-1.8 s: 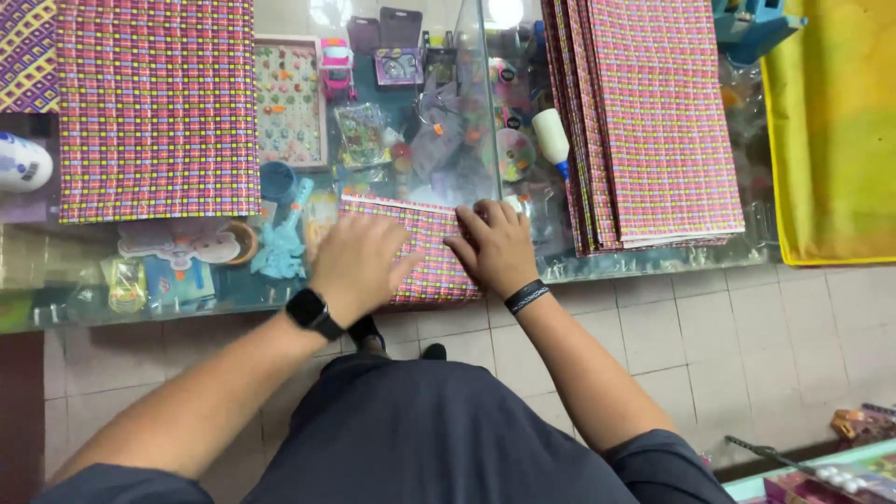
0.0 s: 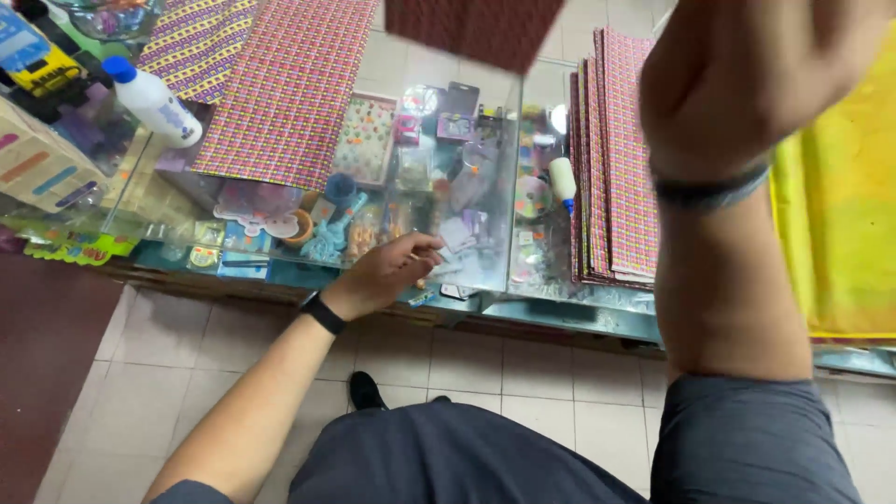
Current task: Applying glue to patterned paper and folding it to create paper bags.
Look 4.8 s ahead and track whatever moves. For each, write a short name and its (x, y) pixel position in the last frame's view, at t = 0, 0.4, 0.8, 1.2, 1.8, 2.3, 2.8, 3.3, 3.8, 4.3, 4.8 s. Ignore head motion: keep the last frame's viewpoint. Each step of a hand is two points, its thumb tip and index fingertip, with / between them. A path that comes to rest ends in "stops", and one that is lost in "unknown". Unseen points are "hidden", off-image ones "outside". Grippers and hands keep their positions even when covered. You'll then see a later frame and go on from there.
pink plaid paper bag: (469, 25) (428, 110) (471, 136) (449, 140) (448, 146) (453, 137) (473, 161) (476, 171) (444, 150) (323, 100) (301, 98)
left hand: (434, 261)/(442, 248) (420, 299)/(429, 294) (445, 297)/(449, 250) (436, 297)/(444, 250) (415, 293)/(399, 248) (414, 292)/(386, 249) (370, 282)/(374, 282) (374, 251)/(400, 287) (325, 199)/(330, 210) (210, 151)/(224, 167) (197, 167)/(196, 184)
right hand: outside (477, 228)/(461, 214) (472, 263)/(454, 249) (439, 295)/(454, 252) (457, 305)/(477, 253) (474, 298)/(492, 254) (502, 300)/(509, 326) (493, 309)/(497, 323) (412, 287)/(420, 297) (333, 194)/(339, 202) (321, 182)/(329, 188)

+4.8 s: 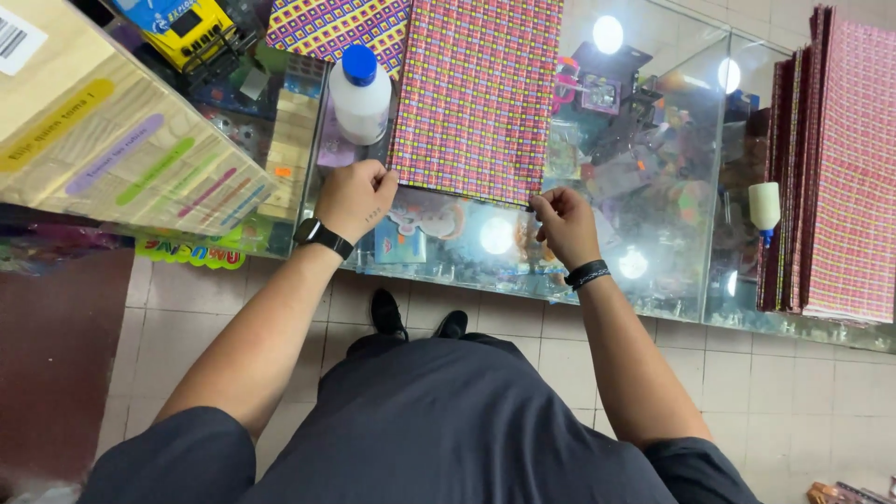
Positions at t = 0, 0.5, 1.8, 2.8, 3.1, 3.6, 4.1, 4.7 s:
pink plaid paper bag: (857, 168) (857, 168) (857, 168) (857, 168) (857, 168) (857, 168) (854, 188) (756, 197)
left hand: (392, 174)/(387, 193) (394, 172)/(377, 188) (482, 233)/(455, 178) (551, 269)/(570, 242) (598, 278)/(622, 252) (603, 266)/(619, 239) (606, 263)/(614, 237) (800, 223)/(754, 217)
right hand: (534, 198)/(539, 205) (525, 207)/(534, 213) (502, 252)/(485, 198) (646, 225)/(636, 213) (834, 279)/(841, 275) (816, 289)/(823, 317) (842, 305)/(858, 281) (767, 350)/(776, 327)

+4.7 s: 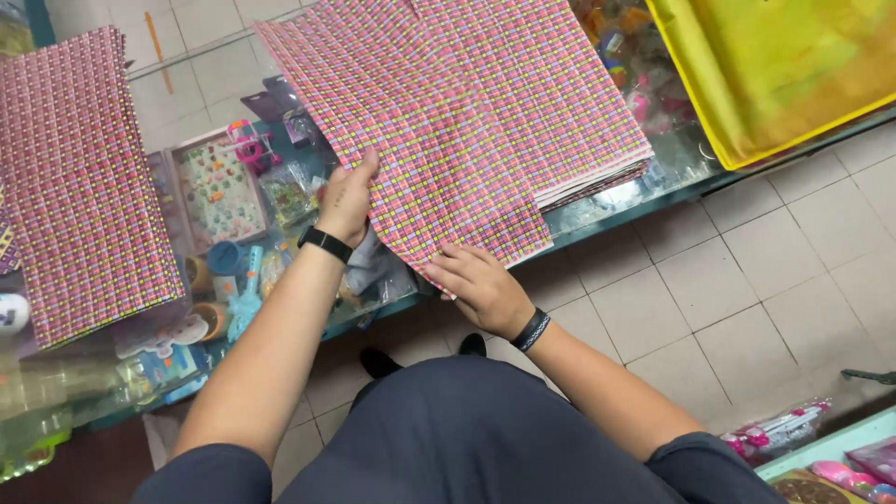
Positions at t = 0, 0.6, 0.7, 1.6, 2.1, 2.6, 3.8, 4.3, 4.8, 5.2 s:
pink plaid paper bag: (413, 133) (309, 190) (300, 197) (228, 165) (182, 164) (208, 180) (201, 242) (201, 248) (203, 250) (201, 256)
small glue bottle with blue nozzle: (419, 137) (419, 137) (419, 137) (419, 137) (419, 137) (419, 137) (385, 125) (366, 108) (373, 110) (357, 95)
left hand: (373, 158)/(379, 166) (259, 204)/(260, 201) (219, 201)/(229, 205) outside/(53, 94) (10, 159)/(1, 172) outside (354, 227)/(341, 189) (352, 222)/(339, 189) (349, 205)/(339, 188) (351, 172)/(341, 167)
right hand: (440, 295)/(422, 270) (385, 327)/(376, 279) (377, 334)/(362, 285) (354, 258)/(344, 249) (352, 236)/(346, 220) (342, 213)/(350, 192) (376, 106)/(377, 136) (373, 104)/(344, 115) (352, 113)/(360, 106) (336, 105)/(349, 96)

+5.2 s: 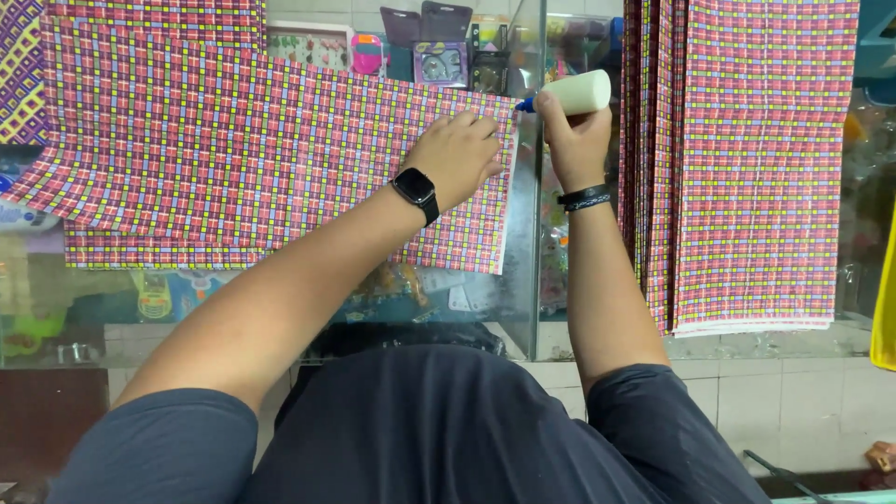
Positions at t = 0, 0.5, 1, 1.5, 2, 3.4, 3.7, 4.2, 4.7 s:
pink plaid paper bag: (273, 157) (276, 154) (274, 154) (273, 155) (274, 158) (382, 144) (429, 152) (427, 165) (388, 221)
small glue bottle with blue nozzle: (573, 95) (565, 98) (560, 121) (552, 165) (542, 226) (621, 158) (596, 159) (592, 178) (592, 178)
left hand: (500, 168)/(490, 154) (497, 172)/(503, 111) (498, 182)/(503, 113) (496, 203)/(504, 104) (494, 203)/(503, 104) (482, 260)/(495, 214) (447, 281)/(483, 252) (387, 318)/(399, 277) (365, 359)/(381, 315)
right hand: (544, 94)/(558, 87) (534, 100)/(551, 88) (532, 123)/(544, 112) (524, 166)/(534, 156) (513, 229)/(521, 216) (614, 163)/(639, 143) (582, 168)/(602, 154) (371, 344)/(386, 302) (371, 362)/(377, 333)

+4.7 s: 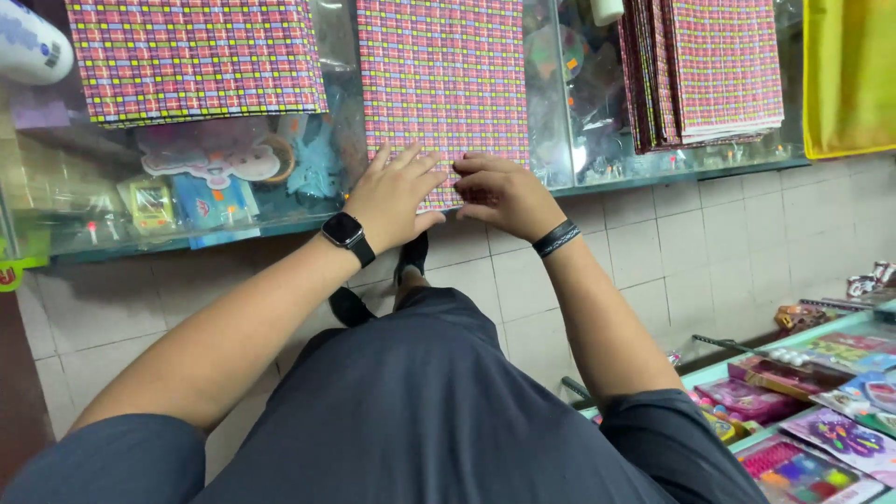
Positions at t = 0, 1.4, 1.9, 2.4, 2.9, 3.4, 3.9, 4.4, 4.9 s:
pink plaid paper bag: (444, 70) (428, 19) (428, 20) (433, 36) (435, 36) (439, 41) stops
left hand: (443, 220)/(446, 177) (440, 157)/(432, 160) (445, 156)/(431, 161) (431, 158)/(416, 163) (421, 163)/(400, 165) stops
right hand: (457, 213)/(456, 185) (452, 162)/(453, 132) (450, 157)/(452, 133) (473, 152)/(473, 131) (489, 148)/(486, 136) (458, 211)/(453, 150) (460, 226)/(461, 154) (466, 218)/(464, 153) (467, 213)/(481, 149)

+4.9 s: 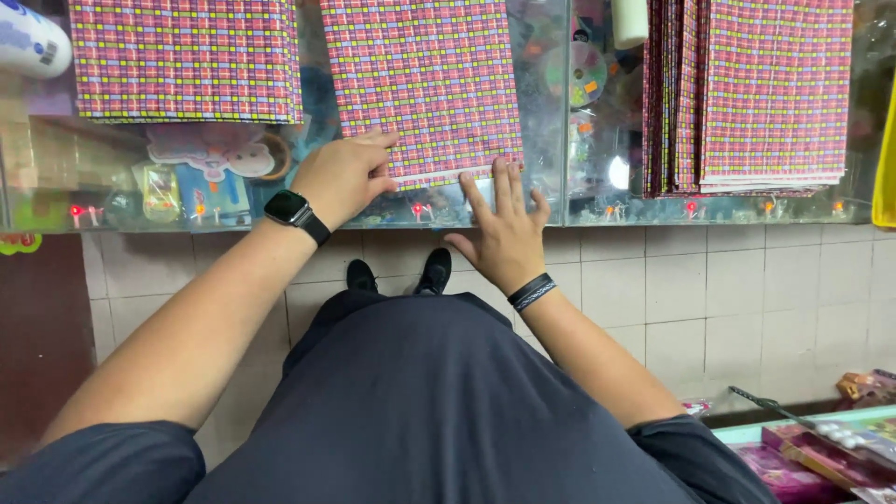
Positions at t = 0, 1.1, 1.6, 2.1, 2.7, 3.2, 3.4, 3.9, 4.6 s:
pink plaid paper bag: (420, 63) (408, 85) (409, 83) (415, 58) (430, 16) outside (441, 3) stops
left hand: (395, 186)/(372, 185) (378, 194)/(354, 184) (370, 195)/(342, 183) (445, 242)/(443, 180) (412, 232)/(389, 179) (444, 229)/(442, 191) (441, 229)/(446, 189) (439, 232)/(447, 192) (402, 238)/(416, 197)
right hand: (445, 238)/(462, 175) (430, 220)/(464, 173) (470, 208)/(509, 163) (429, 240)/(444, 182) (499, 232)/(501, 179) (456, 242)/(458, 190) (457, 239)/(454, 194) (467, 232)/(458, 196) (500, 236)/(511, 186)

